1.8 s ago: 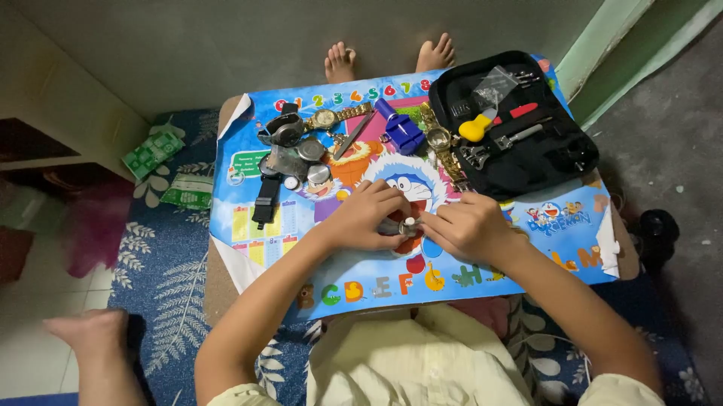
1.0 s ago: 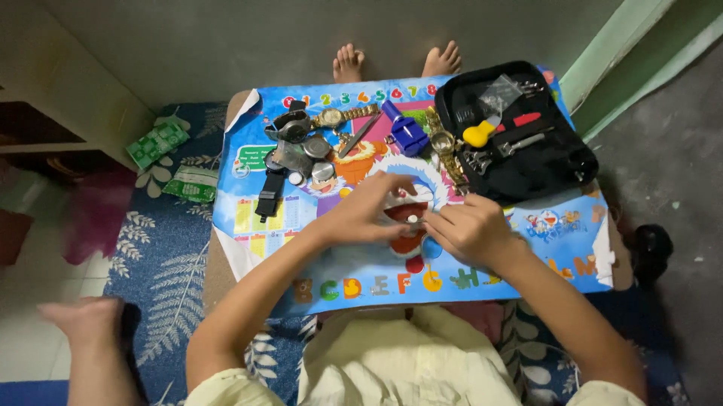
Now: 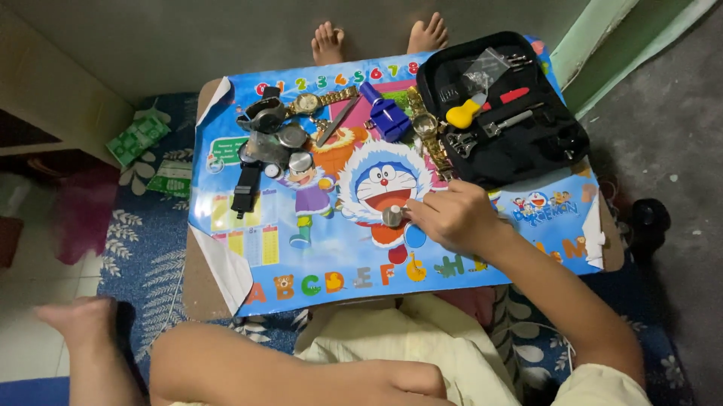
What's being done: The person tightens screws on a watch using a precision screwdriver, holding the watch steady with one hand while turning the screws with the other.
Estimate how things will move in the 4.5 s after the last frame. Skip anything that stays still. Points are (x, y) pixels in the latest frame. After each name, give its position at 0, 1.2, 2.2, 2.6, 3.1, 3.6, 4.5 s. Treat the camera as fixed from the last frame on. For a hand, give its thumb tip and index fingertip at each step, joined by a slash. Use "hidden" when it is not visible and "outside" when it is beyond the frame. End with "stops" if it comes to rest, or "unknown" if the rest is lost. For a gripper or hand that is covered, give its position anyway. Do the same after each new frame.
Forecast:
left hand: outside outside (387, 221)/(395, 196) (390, 228)/(394, 207) (389, 233)/(391, 207) (389, 232)/(390, 207) (77, 294)/(124, 286)

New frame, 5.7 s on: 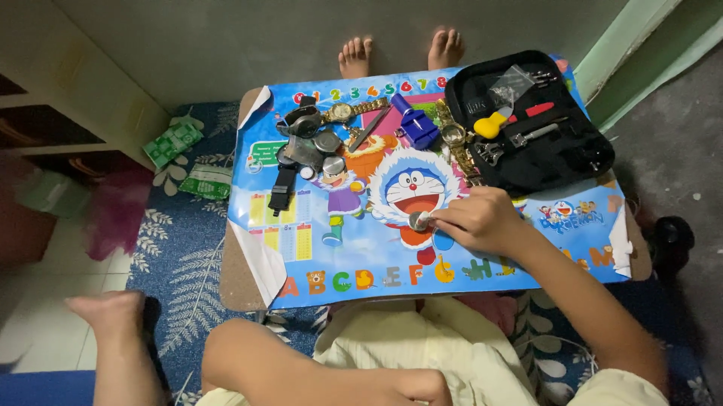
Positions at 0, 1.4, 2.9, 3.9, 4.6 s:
left hand: (67, 298)/(92, 295) (89, 290)/(97, 288) (339, 211)/(341, 187) (418, 228)/(418, 202) (420, 229)/(416, 203)

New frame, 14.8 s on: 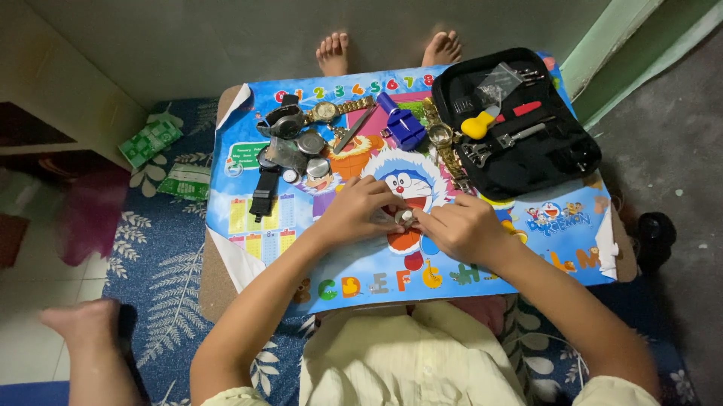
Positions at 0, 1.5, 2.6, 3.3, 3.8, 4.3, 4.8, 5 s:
left hand: (403, 231)/(401, 208) (403, 223)/(404, 214) (403, 233)/(409, 196) (412, 237)/(411, 186) stops
right hand: (418, 217)/(412, 207) (417, 219)/(420, 208) (419, 217)/(434, 215) (420, 215)/(432, 213) stops

